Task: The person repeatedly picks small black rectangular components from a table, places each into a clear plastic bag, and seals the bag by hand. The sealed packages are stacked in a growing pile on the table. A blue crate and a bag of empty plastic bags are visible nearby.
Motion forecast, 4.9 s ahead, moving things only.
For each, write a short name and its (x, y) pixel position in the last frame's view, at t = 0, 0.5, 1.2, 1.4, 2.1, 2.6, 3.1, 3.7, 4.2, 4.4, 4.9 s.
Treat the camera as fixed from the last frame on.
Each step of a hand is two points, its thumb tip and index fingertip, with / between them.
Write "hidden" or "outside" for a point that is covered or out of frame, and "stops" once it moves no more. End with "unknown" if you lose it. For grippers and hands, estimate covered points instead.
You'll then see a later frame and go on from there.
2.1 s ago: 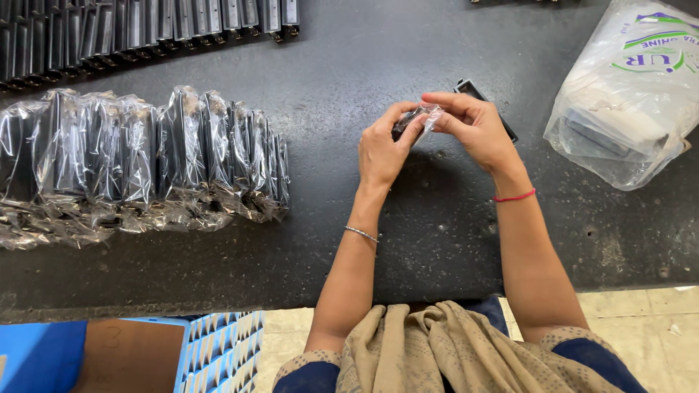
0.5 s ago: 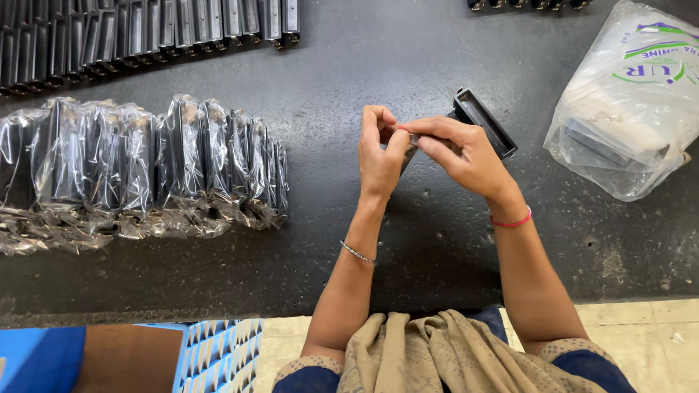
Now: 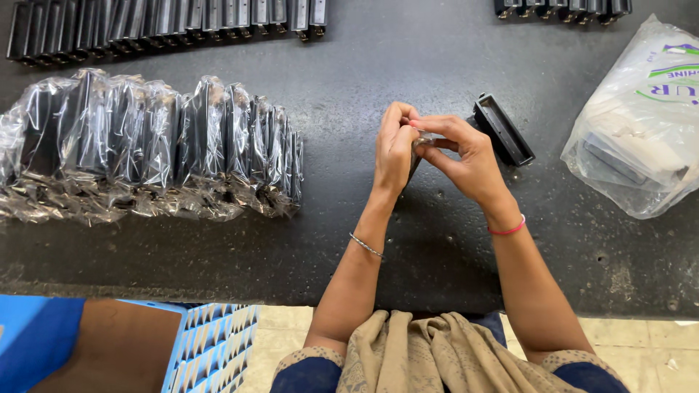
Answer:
black component wrapped in clear plastic: (414, 158) (406, 160) (332, 73) (183, 76) hidden hidden hidden hidden hidden hidden hidden
black rectangular component: (503, 130) (503, 130) (503, 130) (503, 130) (503, 130) (438, 125) (424, 137) stops
left hand: (409, 129)/(413, 125) (402, 122)/(411, 114) (336, 97)/(323, 82) (206, 93)/(162, 68) (365, 93)/(346, 61) (428, 131)/(411, 106) (423, 130)/(402, 102) (420, 128)/(404, 103) (420, 127)/(406, 105) (419, 124)/(406, 104) (427, 122)/(414, 102)
right hand: (420, 151)/(415, 123) (423, 146)/(416, 128) (460, 104)/(463, 86) (505, 83)/(503, 75) (545, 101)/(553, 91) (440, 153)/(449, 130) (642, 156)/(632, 151) (651, 121)/(654, 123) (659, 123)/(652, 138) (670, 124)/(669, 122) (659, 128)/(685, 119)

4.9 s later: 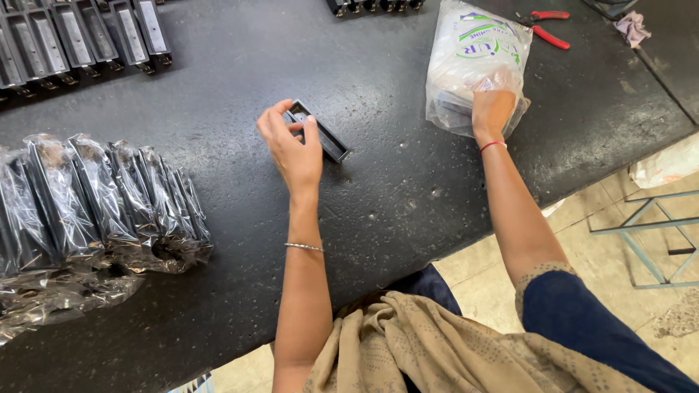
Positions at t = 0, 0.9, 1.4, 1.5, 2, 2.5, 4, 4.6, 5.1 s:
small clear plastic bag: hidden hidden hidden hidden hidden hidden (215, 98) (257, 99) (226, 130)
left hand: (310, 119)/(292, 104) (458, 116)/(470, 77) (464, 107)/(465, 78) (461, 101)/(461, 78) (448, 96)/(440, 87) (454, 97)/(454, 78) (210, 98)/(199, 89) (312, 111)/(312, 96) (240, 113)/(238, 103)
right hand: (479, 77)/(491, 66) (479, 87)/(485, 75) (474, 90)/(481, 83) (475, 89)/(481, 89) (493, 84)/(491, 84) (478, 97)/(473, 101) (307, 127)/(287, 117) (244, 135)/(237, 74) (300, 144)/(297, 117)

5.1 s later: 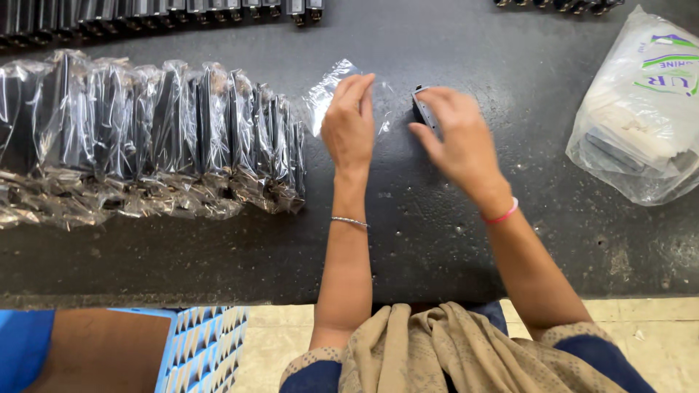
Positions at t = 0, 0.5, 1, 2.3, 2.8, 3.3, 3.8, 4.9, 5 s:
black rectangular component: (435, 118) (460, 134) (426, 112) (406, 136) (421, 151) (421, 152) (428, 137) (420, 140) (422, 140)
small clear plastic bag: (347, 100) (360, 103) (397, 109) (420, 126) (428, 153) (428, 154) (429, 140) (420, 141) (422, 141)
left hand: (366, 88)/(367, 77) (399, 94)/(396, 82) (449, 117)/(450, 101) (408, 120)/(404, 117) (421, 111)/(384, 106) (422, 110)/(412, 114) (418, 94)/(416, 97) (414, 112)/(410, 103) (413, 116)/(412, 103)
right hand: (412, 136)/(419, 108) (480, 126)/(463, 122) (437, 132)/(426, 117) (490, 108)/(480, 107) (491, 105)/(484, 105) (449, 129)/(446, 122) (442, 128)/(433, 120) (434, 134)/(427, 118) (436, 132)/(429, 117)

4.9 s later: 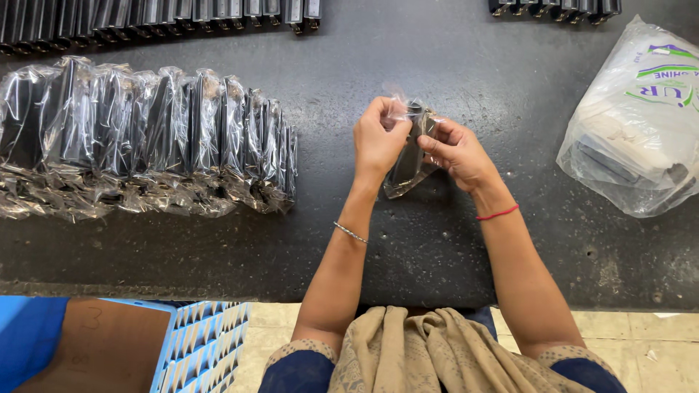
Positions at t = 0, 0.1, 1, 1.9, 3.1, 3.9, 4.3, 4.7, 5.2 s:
black rectangular component: (410, 146) (412, 146) (423, 140) (432, 127) (461, 140) (452, 139) (460, 145) (459, 148) (448, 143)
small clear plastic bag: (410, 147) (412, 147) (423, 142) (441, 129) (465, 135) (456, 135) (464, 141) (464, 143) (451, 138)
left hand: (403, 119)/(399, 109) (403, 122)/(403, 110) (431, 122)/(425, 102) (434, 127)/(444, 109) (450, 142)/(475, 115) (454, 142)/(454, 107) (460, 145)/(469, 123) (461, 139)/(474, 116) (450, 138)/(451, 112)
right hand: (423, 140)/(417, 124) (425, 138)/(420, 123) (437, 136)/(431, 126) (463, 109)/(462, 104) (477, 112)/(472, 109) (472, 125)/(464, 114) (475, 116)/(472, 109) (478, 108)/(468, 109) (466, 122)/(455, 115)

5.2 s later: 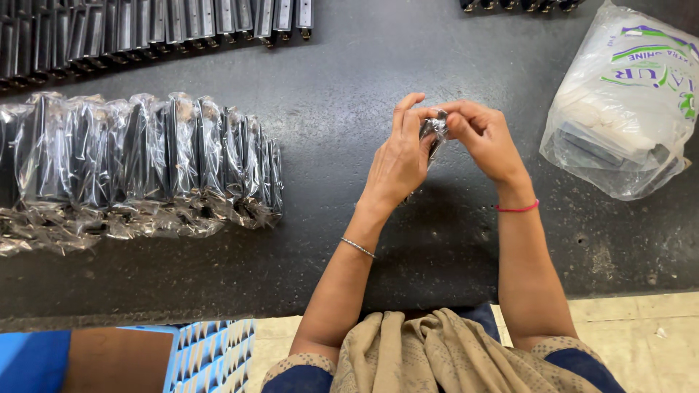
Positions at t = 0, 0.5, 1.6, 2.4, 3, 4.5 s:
black rectangular component: (429, 142) (430, 142) (423, 137) (429, 140) (425, 140) (110, 114)
small clear plastic bag: (431, 138) (431, 138) (424, 134) (432, 136) (426, 138) (110, 114)
left hand: (431, 137)/(428, 112) (435, 135)/(431, 112) (431, 132)/(410, 103) (434, 130)/(435, 107) (428, 130)/(430, 111) (149, 108)/(96, 87)
right hand: (444, 120)/(433, 114) (442, 124)/(433, 116) (438, 124)/(431, 110) (450, 105)/(442, 109) (440, 126)/(436, 118) (425, 112)/(418, 99)

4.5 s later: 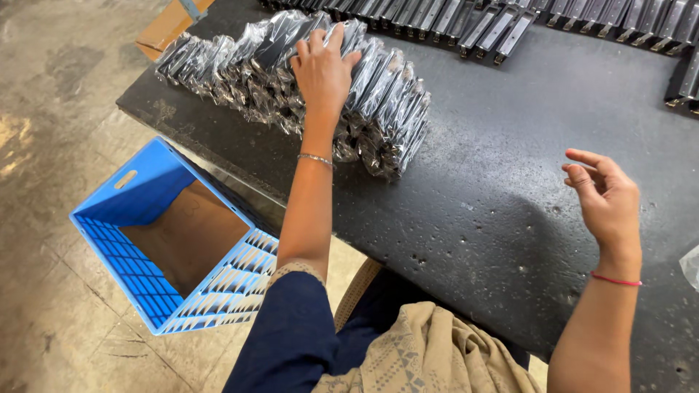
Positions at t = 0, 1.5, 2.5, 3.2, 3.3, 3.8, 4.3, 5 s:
small clear plastic bag: hidden hidden hidden hidden hidden (677, 324) (584, 150) (528, 161)
left hand: (357, 58)/(338, 28) (576, 217)/(585, 210) outside outside outside outside (527, 126)/(572, 169) (525, 150)/(538, 149)
right hand: (572, 165)/(571, 152) outside outside outside outside outside (644, 163)/(688, 121) (632, 167)/(672, 152)

